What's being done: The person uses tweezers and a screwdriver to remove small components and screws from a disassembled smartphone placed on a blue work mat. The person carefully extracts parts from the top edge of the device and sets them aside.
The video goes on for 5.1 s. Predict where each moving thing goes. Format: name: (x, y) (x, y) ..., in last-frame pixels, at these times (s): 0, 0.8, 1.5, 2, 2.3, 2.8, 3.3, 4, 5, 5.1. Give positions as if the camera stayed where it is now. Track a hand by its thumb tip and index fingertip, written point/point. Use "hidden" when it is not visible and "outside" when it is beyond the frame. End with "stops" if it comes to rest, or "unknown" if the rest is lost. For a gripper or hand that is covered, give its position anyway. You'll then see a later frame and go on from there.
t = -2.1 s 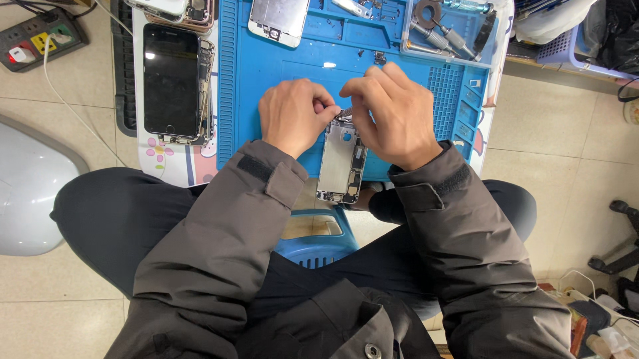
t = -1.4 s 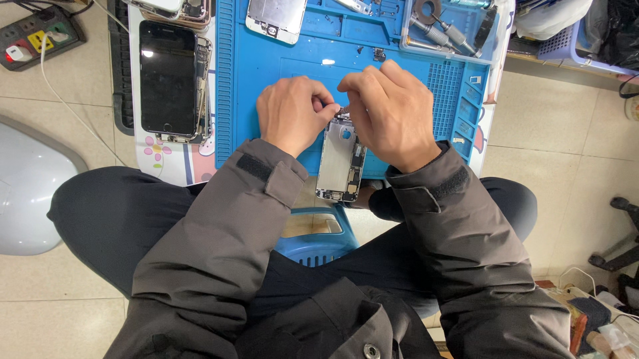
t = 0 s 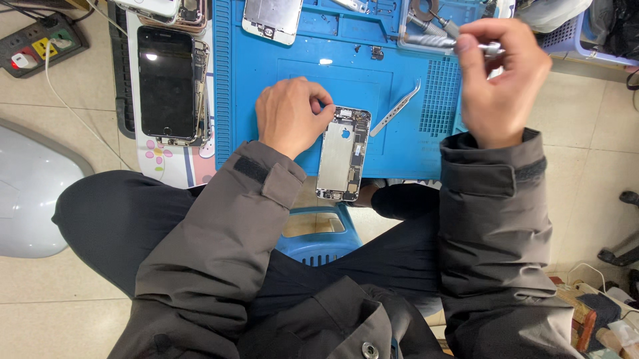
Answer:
slim silver screwdriver: (477, 48) (484, 27) (466, 28) stops
left hand: (329, 104)/(330, 106) (340, 134)/(339, 106) (339, 134)/(338, 111) (336, 132)/(334, 114) (337, 133)/(336, 115) (341, 131)/(335, 116) (340, 132)/(332, 117) (338, 123)/(329, 117) (313, 86)/(310, 87) (301, 67)/(301, 71)
right hand: (465, 34)/(464, 33) (500, 32)/(499, 22) (478, 44)/(468, 31) (400, 116)/(401, 110) (392, 118)/(395, 115) (357, 103)/(352, 103) (347, 104)/(346, 106) (346, 106)/(346, 109) (390, 103)/(398, 91) (382, 109)/(397, 93)

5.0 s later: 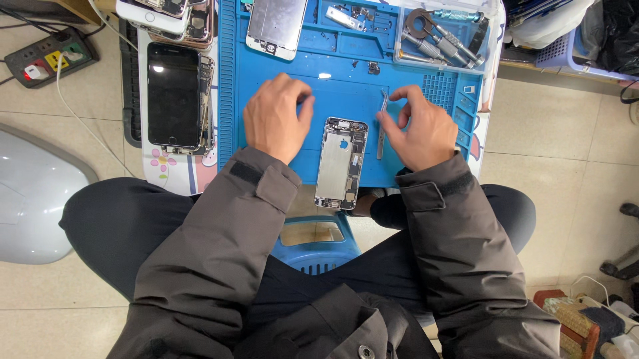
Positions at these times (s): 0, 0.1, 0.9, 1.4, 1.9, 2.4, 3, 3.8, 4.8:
thick gray metal screwdriver: (447, 48) (447, 48) (447, 48) (449, 49) (480, 49) (433, 98) (406, 128) (400, 132) (400, 124)
left hand: (311, 97)/(307, 98) (299, 79)/(299, 83) (291, 68)/(301, 72) (323, 68)/(318, 75) (330, 125)/(335, 130) (330, 117)/(340, 120) (342, 124)/(351, 125) (344, 127)/(351, 125) (353, 131)/(353, 125)
right hand: (385, 114)/(392, 103) (377, 120)/(392, 105) (411, 99)/(412, 94) (464, 52)/(464, 48) (495, 42)/(493, 46) (414, 92)/(415, 90) (384, 126)/(389, 118) (377, 131)/(383, 119) (386, 123)/(384, 118)

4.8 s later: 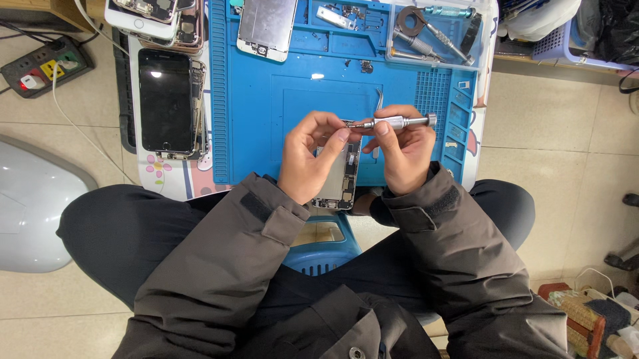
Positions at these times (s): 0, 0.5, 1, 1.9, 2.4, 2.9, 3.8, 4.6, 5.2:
thick gray metal screwdriver: (394, 123) (394, 122) (393, 119) (359, 118) (354, 122) (351, 123) (340, 116) hidden hidden
left hand: (347, 132)/(347, 126) (348, 131)/(348, 128) (349, 133)/(346, 120) (324, 142)/(324, 125) (325, 143)/(323, 126) (323, 141)/(323, 126) (322, 118)/(322, 116) (326, 116)/(316, 123) (326, 116)/(322, 121)
right hand: (380, 123)/(378, 117) (384, 121)/(378, 115) (384, 118)/(378, 114) (340, 120)/(342, 115) (336, 123)/(337, 118) (335, 123)/(333, 120) (325, 121)/(330, 103) (318, 109)/(321, 109) (334, 105)/(322, 104)

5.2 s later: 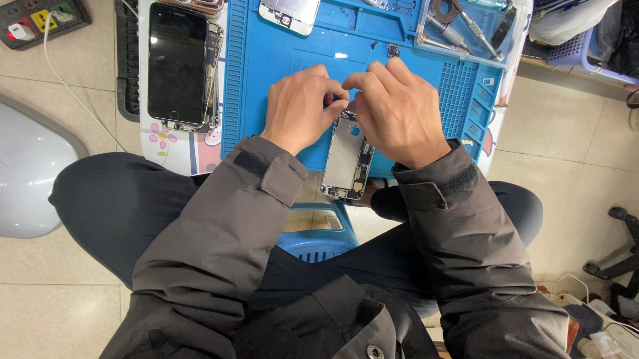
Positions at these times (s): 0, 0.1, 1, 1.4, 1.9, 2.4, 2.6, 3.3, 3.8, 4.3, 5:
thick gray metal screwdriver: hidden hidden hidden hidden hidden hidden hidden (371, 101) (403, 83) stops
left hand: (347, 100)/(342, 105) (347, 101)/(341, 103) (345, 99)/(342, 105) (345, 99)/(341, 102) (344, 100)/(335, 105) (344, 98)/(341, 106) (343, 99)/(340, 104) (342, 97)/(345, 103) (345, 96)/(346, 100) (333, 100)/(344, 90) (326, 80)/(327, 78)
right hand: (364, 88)/(351, 86) (347, 91)/(350, 86) (352, 90)/(352, 88) (357, 87)/(351, 90) (346, 90)/(351, 92) (352, 89)/(352, 85) (350, 86)/(352, 87) (378, 85)/(372, 79) (394, 73)/(397, 62) (402, 69)/(393, 73) (388, 77)/(390, 76)

